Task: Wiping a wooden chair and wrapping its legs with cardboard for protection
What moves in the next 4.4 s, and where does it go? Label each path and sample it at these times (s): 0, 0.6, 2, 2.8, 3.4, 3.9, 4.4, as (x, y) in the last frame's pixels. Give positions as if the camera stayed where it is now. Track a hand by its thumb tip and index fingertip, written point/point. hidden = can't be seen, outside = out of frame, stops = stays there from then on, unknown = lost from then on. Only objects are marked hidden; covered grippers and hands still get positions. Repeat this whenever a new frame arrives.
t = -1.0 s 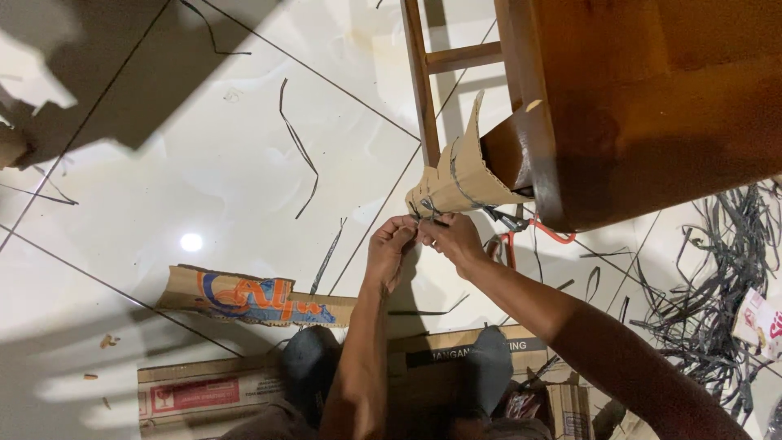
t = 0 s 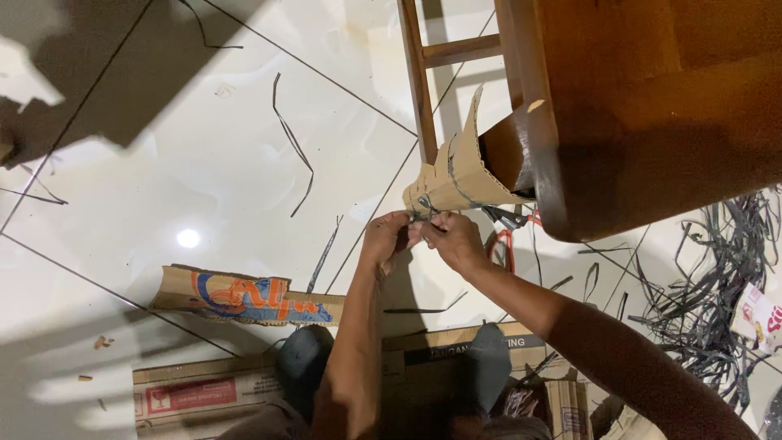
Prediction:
black plastic tying string: (418, 220) (428, 228) (427, 239) (428, 237) (422, 242) (422, 241) (428, 237)
right hand: (420, 226)/(430, 231) (439, 235)/(438, 242) (435, 263)/(426, 255) (434, 220)/(436, 218) (417, 217)/(422, 223) (423, 230)/(428, 229) (427, 252)/(425, 259)

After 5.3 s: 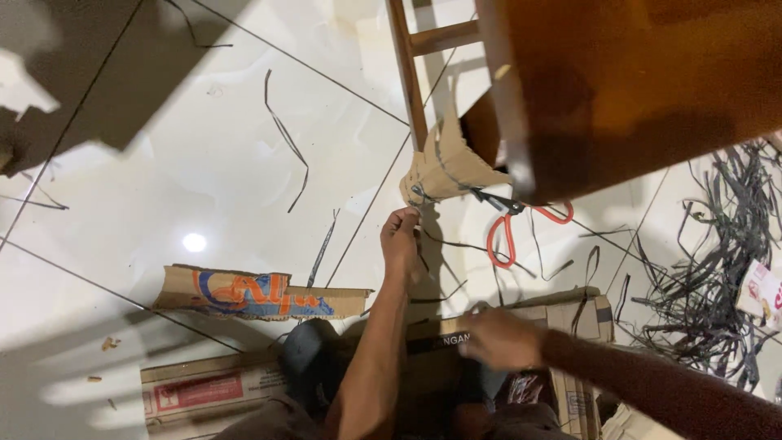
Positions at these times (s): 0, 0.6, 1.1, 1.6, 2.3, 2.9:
red-handled scissors: (514, 211) (514, 211) (516, 216) (515, 223) (487, 253) (460, 239)
black plastic tying string: (440, 241) (445, 244) (444, 243) (442, 252) (436, 259) (434, 258)
right hand: (474, 347)/(469, 349) (523, 232)/(539, 208) (526, 239)/(538, 220) (515, 246)/(528, 231) (487, 269)/(484, 258) (454, 250)/(457, 248)

